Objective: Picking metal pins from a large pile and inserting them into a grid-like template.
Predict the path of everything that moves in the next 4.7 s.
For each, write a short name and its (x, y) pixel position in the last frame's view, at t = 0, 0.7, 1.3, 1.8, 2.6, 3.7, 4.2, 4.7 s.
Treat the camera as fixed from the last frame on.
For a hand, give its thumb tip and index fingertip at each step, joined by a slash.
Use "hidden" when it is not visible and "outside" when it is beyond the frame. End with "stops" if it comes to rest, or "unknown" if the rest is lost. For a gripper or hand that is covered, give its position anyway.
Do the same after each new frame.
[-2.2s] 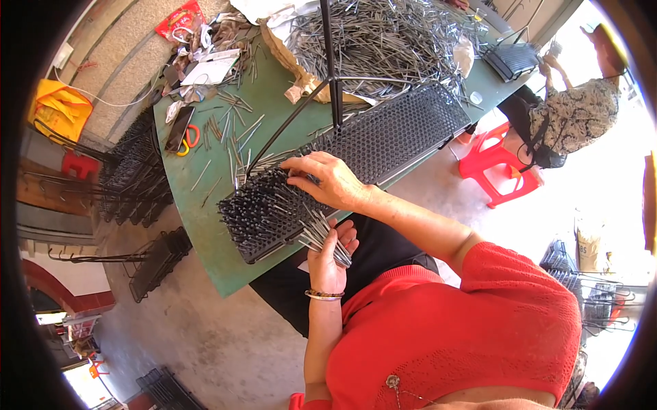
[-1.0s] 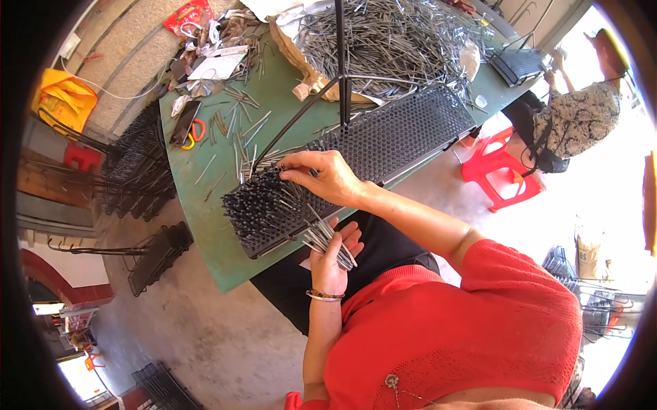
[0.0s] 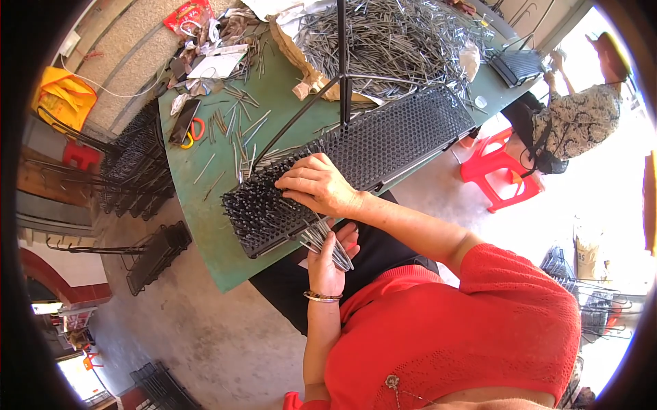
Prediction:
right hand: (290, 197)/(282, 186) (314, 211)/(322, 209) (292, 189)/(295, 180) (291, 201)/(285, 186) (315, 184)/(313, 179) (301, 191)/(290, 177) (301, 183)/(292, 172) (309, 185)/(299, 174)

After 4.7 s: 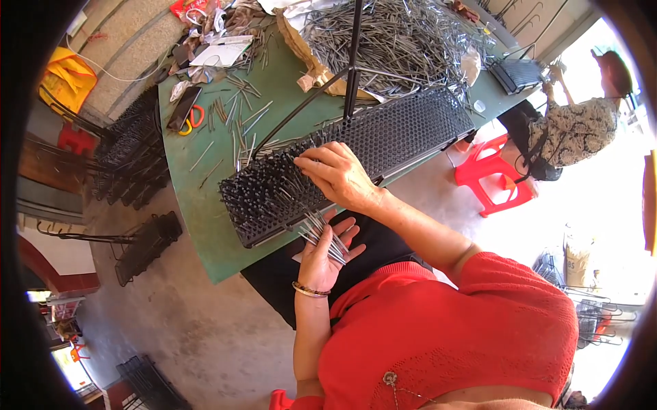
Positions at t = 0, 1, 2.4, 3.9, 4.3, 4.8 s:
left hand: (327, 227)/(335, 212) (329, 230)/(340, 217) (324, 230)/(337, 220) (324, 235)/(338, 219) (327, 241)/(334, 227) (325, 239)/(331, 227)
right hand: (310, 175)/(301, 163) (313, 210)/(313, 203) (289, 189)/(285, 176) (297, 199)/(296, 193) (272, 191)/(272, 182) (272, 196)/(271, 183)

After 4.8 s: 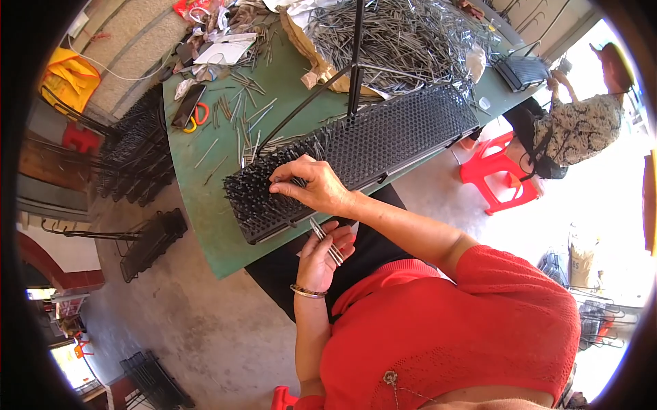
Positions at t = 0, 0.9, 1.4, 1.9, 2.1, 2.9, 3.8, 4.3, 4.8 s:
black perforated grid rack with hanger rod: (352, 155) (352, 155) (352, 155) (352, 155) (352, 155) (352, 155) (360, 156) (343, 164) (362, 148)
bundle of metal pins: (326, 242) (325, 247) (330, 219) (311, 164) (308, 165) (304, 173) hidden hidden hidden
left hand: (329, 236)/(335, 224) (328, 243)/(338, 227) (336, 237)/(342, 222) (332, 236)/(336, 223) (330, 235)/(335, 223) (298, 246)/(300, 234) (244, 237)/(244, 238) (202, 255)/(202, 255) (371, 84)/(361, 79)
right hand: (275, 193)/(275, 180) (295, 215)/(290, 201) (325, 210)/(325, 208) (309, 164)/(310, 155) (307, 170)/(307, 159) (312, 180)/(306, 168) (473, 110)/(469, 119) (452, 127)/(450, 139) (464, 156)/(448, 162)

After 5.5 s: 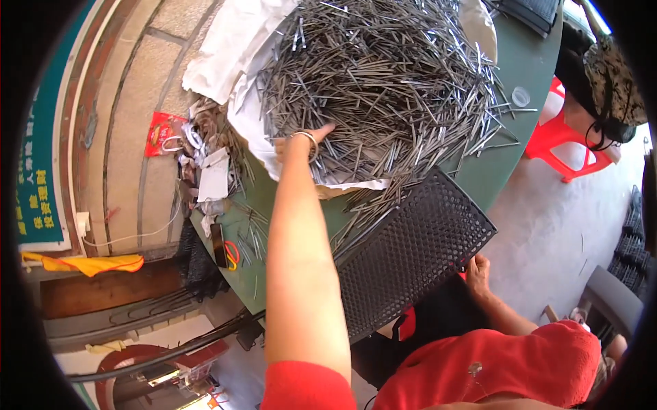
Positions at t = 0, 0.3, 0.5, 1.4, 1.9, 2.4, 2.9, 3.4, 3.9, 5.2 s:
thick bundle of metal pins: hidden hidden hidden (277, 137) (284, 133) (266, 137) (288, 135) (292, 125) (247, 115) (275, 107)
left hand: (326, 132)/(291, 142) (335, 136)/(307, 143) (322, 139)/(306, 148) (276, 122)/(272, 126) (284, 119)/(273, 128) (259, 122)/(268, 127) (284, 120)/(274, 125) (295, 108)/(274, 119) (250, 95)/(253, 111) (229, 112)/(243, 110)
right hand: (470, 251)/(460, 261) (464, 252)/(457, 262) (460, 253)/(454, 261) (453, 250)/(450, 261) (453, 260)/(451, 254) (453, 260)/(452, 258) (451, 259)/(451, 259) (455, 256)/(452, 253) (466, 249)/(466, 257) (341, 103)/(348, 100)

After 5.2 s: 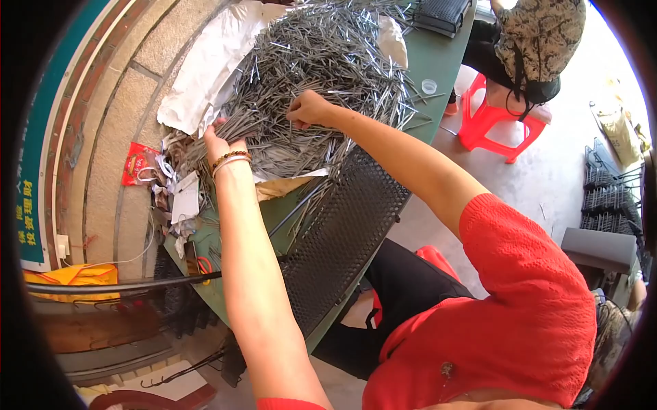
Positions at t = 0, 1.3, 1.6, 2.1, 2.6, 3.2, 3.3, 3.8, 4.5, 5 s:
thick bundle of metal pins: (228, 131) (338, 316) (333, 317) (336, 319) (337, 318) (336, 318) (335, 319) (329, 324) (336, 321) (335, 323)
left hand: (195, 137)/(205, 134) (348, 313)/(346, 301) (342, 315)/(340, 302) (343, 316)/(345, 307) (345, 317)/(346, 307) (346, 316)/(345, 306) (345, 317)/(344, 307) (334, 318)/(333, 309) (340, 316)/(339, 310) (342, 317)/(340, 311)
right hand: (276, 124)/(281, 122) (320, 299)/(328, 294) (299, 292)/(311, 290) (268, 278)/(262, 270) (275, 282)/(263, 276) (276, 285)/(264, 277) (278, 288)/(268, 276) (319, 312)/(323, 301) (270, 269)/(267, 259) (271, 279)/(263, 272)

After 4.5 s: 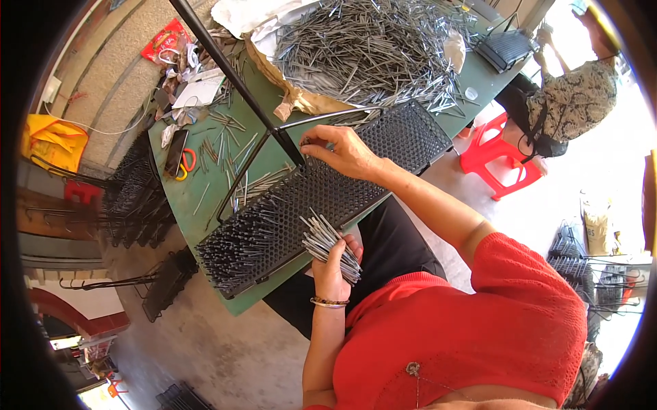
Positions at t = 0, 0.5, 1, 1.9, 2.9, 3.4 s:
thick bundle of metal pins: (332, 247) (331, 248) (335, 247) (325, 255) (306, 263) (325, 218)
left hand: (341, 242)/(340, 236) (343, 243)/(341, 237) (346, 246)/(345, 238) (337, 255)/(336, 245) (317, 260)/(314, 248) (338, 227)/(339, 216)
right hand: (305, 152)/(305, 143) (298, 165)/(294, 154) (303, 158)/(298, 146) (307, 163)/(300, 151) (423, 213)/(420, 220) (388, 253)/(392, 255)

